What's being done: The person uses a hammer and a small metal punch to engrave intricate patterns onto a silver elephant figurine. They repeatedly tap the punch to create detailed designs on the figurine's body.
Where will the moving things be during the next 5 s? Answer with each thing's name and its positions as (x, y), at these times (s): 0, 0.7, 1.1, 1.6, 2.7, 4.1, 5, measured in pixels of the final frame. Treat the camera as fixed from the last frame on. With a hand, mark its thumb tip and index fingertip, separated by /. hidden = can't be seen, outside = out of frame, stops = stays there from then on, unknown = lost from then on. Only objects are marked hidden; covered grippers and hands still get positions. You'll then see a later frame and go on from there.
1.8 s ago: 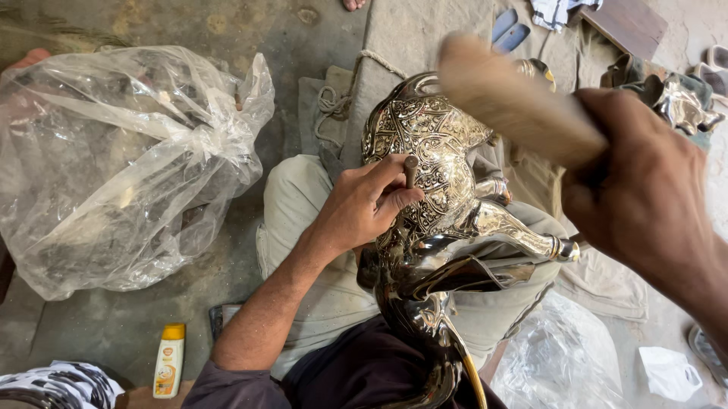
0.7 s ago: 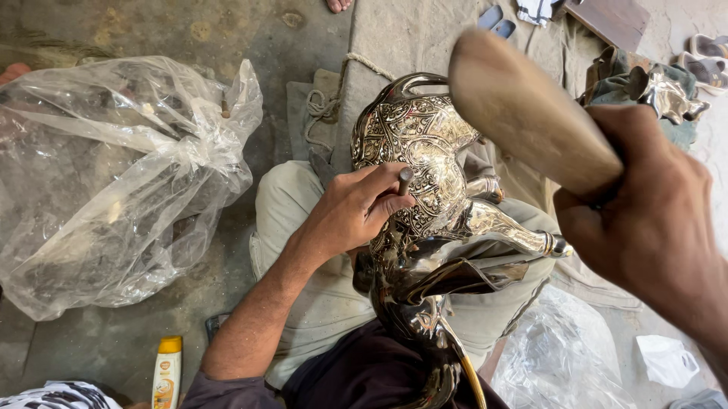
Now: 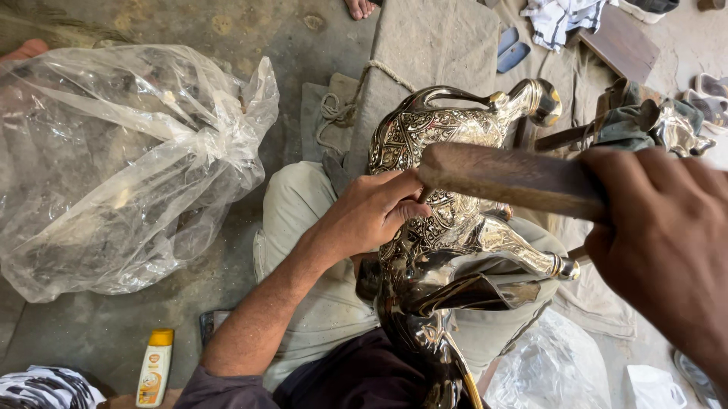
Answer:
wooden mallet bar: (563, 189) (552, 158) (560, 164) (533, 141) (559, 149) (542, 131) (528, 130)
small metal punch: (422, 197) (414, 181) (402, 156) (413, 167) (419, 179) (391, 158) (400, 162)
left hand: (430, 212)/(438, 182) (426, 201)/(415, 183) (420, 178)/(405, 167) (427, 189)/(415, 169) (434, 197)/(422, 185) (408, 179)/(394, 170) (418, 180)/(399, 172)
right hand: (602, 212)/(595, 165) (598, 174)/(585, 137) (595, 192)/(594, 141) (583, 153)/(566, 125) (563, 150)/(562, 129) (548, 134)/(561, 134) (537, 131)/(547, 126)

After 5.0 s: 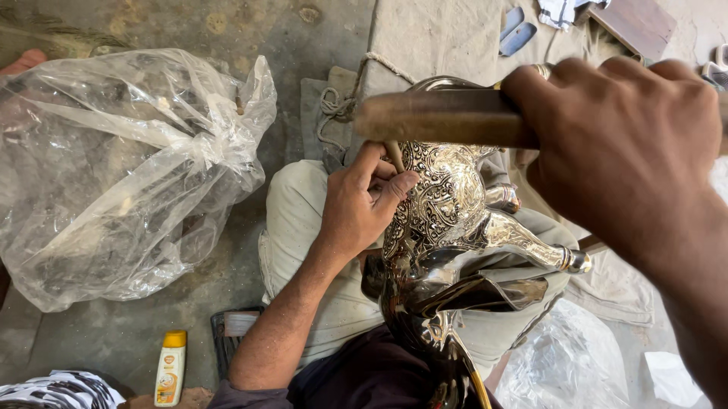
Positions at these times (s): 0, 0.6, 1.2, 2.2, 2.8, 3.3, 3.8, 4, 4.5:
wooden mallet bar: (529, 119) (605, 261) (604, 262) (654, 262) (645, 225) (638, 252) (640, 250) (667, 251) (608, 259)
small metal punch: (396, 157) (313, 248) (342, 238) (486, 186) (506, 188) (487, 188) (468, 189) (459, 189) (388, 209)
engraved silver elephant figurine: (435, 210) (431, 206) (430, 202) (454, 186) (454, 186) (454, 186) (454, 186) (454, 186) (435, 209)
left hand: (415, 175)/(396, 168) (331, 256)/(324, 242) (364, 250)/(353, 237) (495, 207)/(493, 170) (509, 206)/(508, 176) (488, 211)/(490, 190) (489, 216)/(494, 195) (477, 207)/(472, 189) (415, 221)/(401, 204)
right hand: (538, 120)/(550, 114) (568, 282)/(582, 280) (555, 262)/(553, 266) (589, 284)/(612, 273) (624, 238)/(662, 218) (633, 243)/(638, 224) (644, 236)/(649, 223) (631, 276)/(663, 254) (571, 291)/(599, 270)

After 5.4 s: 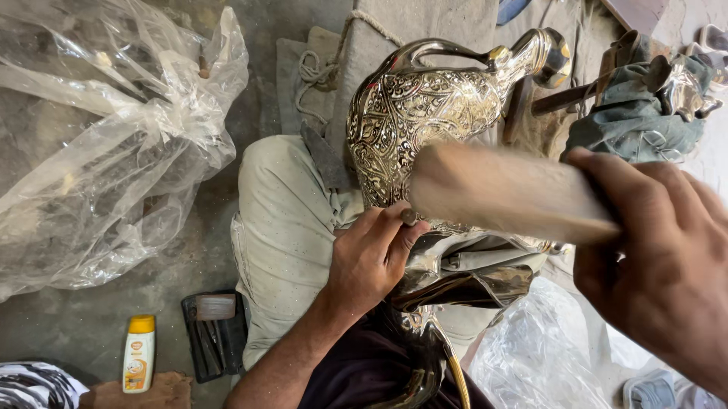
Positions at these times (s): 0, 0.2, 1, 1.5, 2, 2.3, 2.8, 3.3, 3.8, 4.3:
wooden mallet bar: (552, 202) (545, 214) (538, 206) (558, 236) (546, 228) (540, 225) (545, 193) (525, 213) (513, 207) (523, 220)
small metal punch: (409, 218) (410, 219) (410, 224) (410, 227) (401, 228) (396, 228) (387, 230) hidden hidden hidden
left hand: (422, 233)/(414, 214) (416, 228)/(410, 209) (421, 236)/(411, 217) (404, 233)/(410, 214) (419, 242)/(415, 210) (415, 238)/(408, 219) (409, 231)/(396, 221) (410, 232)/(397, 219) (408, 231)/(398, 219) (408, 239)/(390, 226)
right hand: (595, 231)/(570, 166) (596, 223)/(571, 157) (591, 221)/(560, 163) (585, 239)/(561, 173) (577, 262)/(560, 183) (565, 243)/(566, 175) (580, 197)/(571, 156) (573, 221)/(544, 161) (559, 228)/(544, 173) (578, 236)/(552, 176)

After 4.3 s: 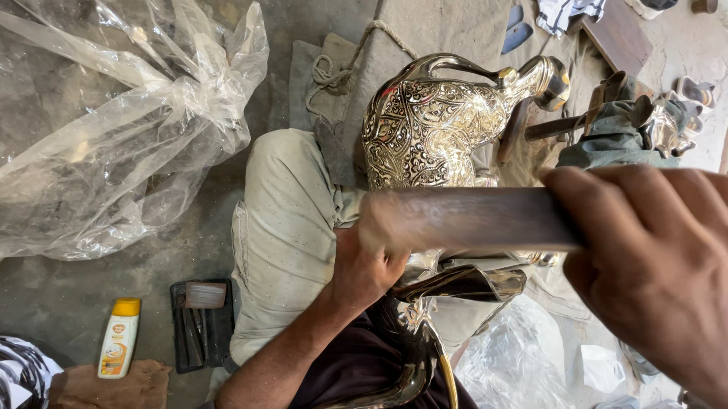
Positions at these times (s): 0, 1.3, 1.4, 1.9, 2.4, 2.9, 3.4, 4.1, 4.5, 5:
wooden mallet bar: (529, 220) (537, 204) (548, 184) (533, 208) (570, 146) (552, 209) (553, 199) (545, 206) (555, 218) (578, 217)
small metal punch: hidden (379, 209) (390, 207) (381, 219) (410, 216) (413, 214) (415, 213) (417, 210) (421, 208) (424, 205)
left hand: (413, 237)/(398, 223) (401, 214)/(392, 214) (411, 219)/(403, 215) (406, 216)/(392, 199) (421, 222)/(414, 207) (422, 222)/(417, 204) (427, 224)/(417, 203) (427, 223)/(421, 198) (423, 221)/(424, 199) (426, 219)/(428, 196)
right hand: (578, 238)/(559, 181) (580, 219)/(562, 174) (580, 206)/(569, 162) (586, 222)/(576, 178) (577, 209)/(584, 152) (579, 227)/(580, 171) (579, 214)/(584, 169) (589, 226)/(591, 177) (597, 241)/(596, 187) (600, 236)/(606, 176)

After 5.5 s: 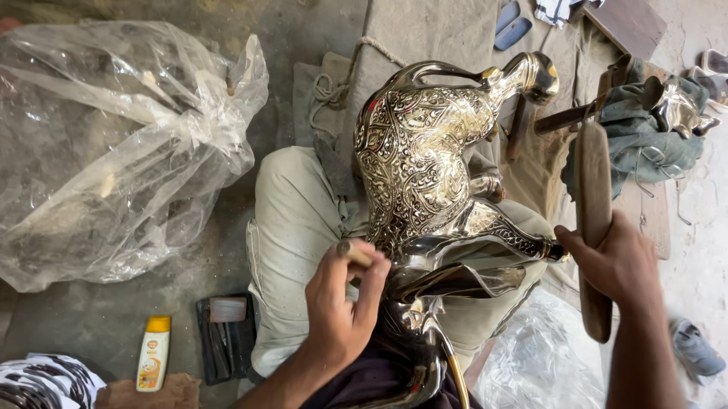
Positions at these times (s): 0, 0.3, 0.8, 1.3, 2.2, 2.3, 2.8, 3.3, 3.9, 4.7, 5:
wooden mallet bar: (594, 227) (591, 246) (557, 266) (552, 280) (560, 231) (566, 231) (565, 235) (580, 212) (575, 219) (571, 228) (549, 249)
small metal punch: (358, 256) (392, 306) (375, 262) (370, 259) (434, 214) (439, 214) (439, 210) (438, 211) (443, 210) stops
engraved silver elephant figurine: (419, 199) (417, 205) (415, 193) (428, 209) (438, 199) stops
left hand: (384, 259)/(379, 252) (418, 311)/(409, 281) (387, 275)/(392, 255) (383, 278)/(385, 255) (433, 239)/(438, 205) (434, 235)/(441, 202) (434, 232)/(441, 201) (435, 232)/(442, 203) (430, 229)/(444, 203) (422, 224)/(446, 204) (423, 221)/(446, 204)
right hand: (559, 234)/(589, 233) (565, 244)/(565, 238) (529, 260)/(539, 262) (526, 269)/(539, 272) (570, 233)/(572, 202) (574, 232)/(578, 194) (569, 241)/(580, 206) (556, 247)/(586, 215) (566, 263)/(587, 223) (570, 272)/(585, 238) (567, 275)/(579, 235)

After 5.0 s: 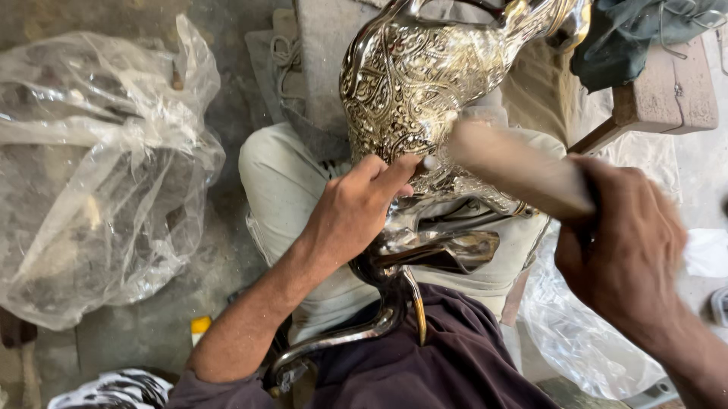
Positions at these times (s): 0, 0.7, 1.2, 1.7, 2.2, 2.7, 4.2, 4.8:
wooden mallet bar: (546, 184) (542, 157) (548, 167) (544, 129) (551, 161) (528, 142) (548, 109) (525, 152)
small metal punch: (424, 166) (405, 175) (377, 166) (394, 176) (392, 187) (397, 180) stops
left hand: (401, 183)/(418, 159) (405, 193)/(405, 158) (391, 187)/(379, 166) (403, 199)/(393, 170) (405, 202)/(395, 175) (407, 201)/(400, 172) (409, 193)/(400, 166) (410, 192)/(400, 169)
right hand: (574, 209)/(579, 160) (575, 181)/(596, 136) (599, 195)/(593, 132) (578, 172)/(567, 115) (574, 172)/(556, 129) (559, 180)/(553, 130) (561, 172)/(573, 117) (576, 175)/(578, 114)

